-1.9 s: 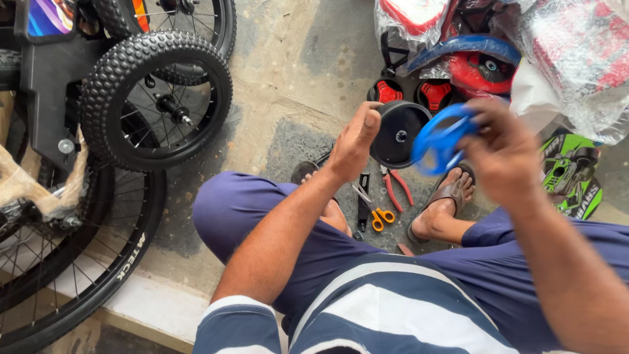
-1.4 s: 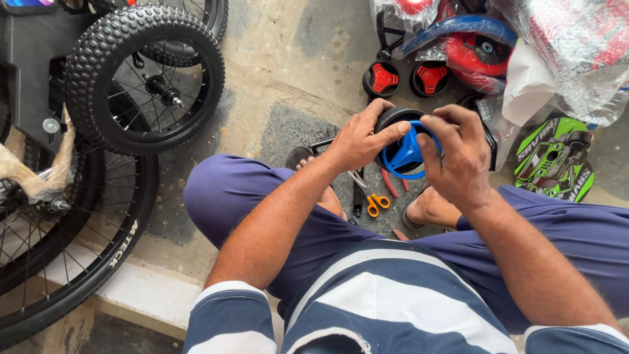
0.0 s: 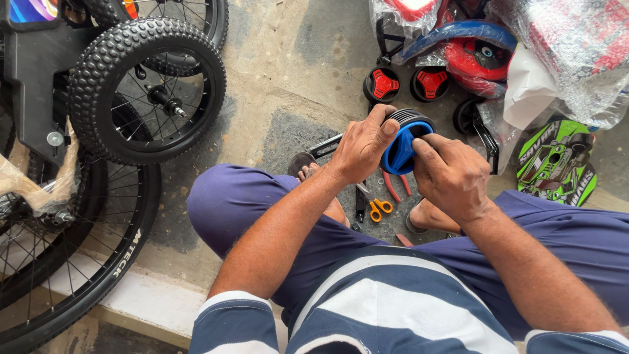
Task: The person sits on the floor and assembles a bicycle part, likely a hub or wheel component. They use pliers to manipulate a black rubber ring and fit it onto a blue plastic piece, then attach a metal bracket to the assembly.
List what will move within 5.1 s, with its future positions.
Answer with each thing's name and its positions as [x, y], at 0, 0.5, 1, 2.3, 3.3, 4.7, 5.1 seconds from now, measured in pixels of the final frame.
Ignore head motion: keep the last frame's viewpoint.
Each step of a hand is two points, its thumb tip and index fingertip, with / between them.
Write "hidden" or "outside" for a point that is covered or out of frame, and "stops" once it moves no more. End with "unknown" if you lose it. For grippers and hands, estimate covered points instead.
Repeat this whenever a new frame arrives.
black training wheel with metal bracket: [406, 136] [403, 137] [410, 157] [410, 159] [393, 164] stops
blue plastic hub cap: [409, 147] [408, 147] [408, 174] [420, 184] [420, 173] [403, 175] [402, 175]
left hand: [393, 122]/[395, 115] [410, 145]/[396, 113] [420, 173]/[405, 139] [390, 136]/[387, 143] [361, 152]/[370, 154] [369, 159]/[378, 157] [371, 162]/[379, 157]
right hand: [421, 155]/[414, 141] [421, 156]/[415, 140] [412, 158]/[414, 129] [410, 171]/[424, 159] [416, 178]/[418, 154] [392, 178]/[398, 162] [395, 175]/[402, 164]

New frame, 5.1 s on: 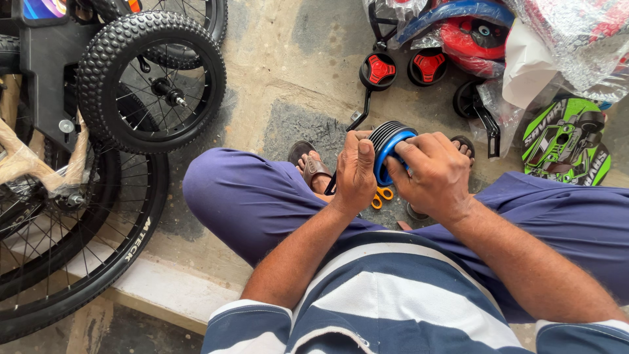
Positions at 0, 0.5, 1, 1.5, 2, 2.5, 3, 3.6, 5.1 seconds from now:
black training wheel with metal bracket: [391, 148] [389, 147] [395, 155] [392, 148] [397, 153] [393, 145] [394, 146] [397, 147] [397, 167]
blue plastic hub cap: [397, 157] [398, 155] [400, 165] [395, 156] [403, 163] [396, 154] [397, 153] [404, 155] [398, 175]
left hand: [366, 146]/[376, 142] [391, 154]/[377, 136] [395, 161]/[382, 142] [380, 154]/[375, 137] [387, 151]/[380, 138] [394, 153]/[377, 133] [376, 136]/[378, 131] [379, 138]/[380, 139] [412, 190]/[389, 154]
right hand: [390, 158]/[397, 146] [392, 158]/[400, 140] [413, 146]/[405, 121] [413, 149]/[409, 112] [398, 150]/[401, 123] [415, 148]/[419, 122] [389, 154]/[407, 135] [395, 157]/[403, 140] [401, 178]/[398, 142]

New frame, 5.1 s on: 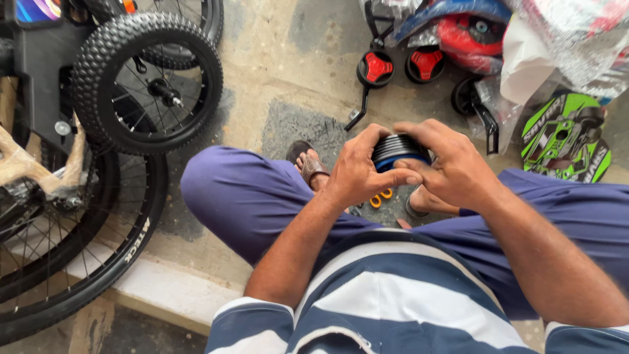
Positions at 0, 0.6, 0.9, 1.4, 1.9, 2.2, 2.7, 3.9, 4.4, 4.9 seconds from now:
black training wheel with metal bracket: [400, 154] [419, 240] [448, 265] [442, 262] [404, 218] [402, 221] [412, 244] [446, 285] [424, 236] [387, 199]
blue plastic hub cap: [401, 163] hidden hidden hidden [404, 230] [404, 234] hidden hidden hidden [387, 209]
left hand: [415, 179]/[391, 141] [407, 265]/[397, 234] [422, 283]/[419, 286] [427, 290]/[412, 274] [417, 244]/[396, 205] [416, 249]/[396, 207] [402, 267]/[403, 272] [426, 303]/[439, 308] [419, 264]/[398, 249] [406, 216]/[385, 183]
right hand: [404, 166]/[401, 129] [425, 257]/[436, 237] [483, 318]/[478, 303] [455, 288]/[483, 278] [414, 228]/[422, 189] [412, 230]/[418, 193] [445, 264]/[450, 259] [497, 302]/[511, 292] [430, 270]/[454, 223] [399, 207]/[394, 181]

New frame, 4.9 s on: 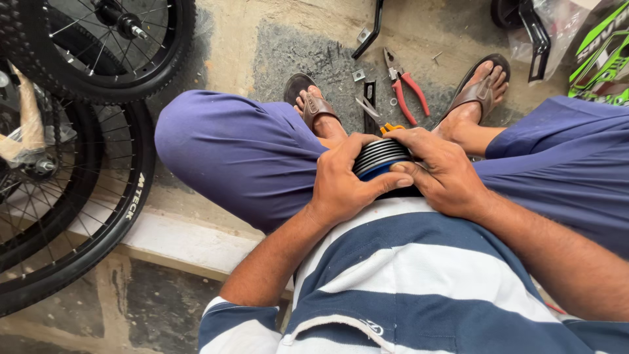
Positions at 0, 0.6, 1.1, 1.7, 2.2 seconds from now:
black training wheel with metal bracket: [383, 159] [382, 162] [373, 142] [377, 154] [387, 158]
blue plastic hub cap: [383, 171] [380, 162] [377, 154] [381, 167] [387, 168]
left hand: [405, 180]/[381, 140] [402, 168]/[380, 147] [374, 155]/[359, 130] [391, 173]/[371, 151] [400, 182]/[380, 134]
right hand: [399, 168]/[394, 136] [398, 162]/[387, 133] [403, 155]/[401, 107] [392, 157]/[389, 143] [389, 163]/[389, 128]

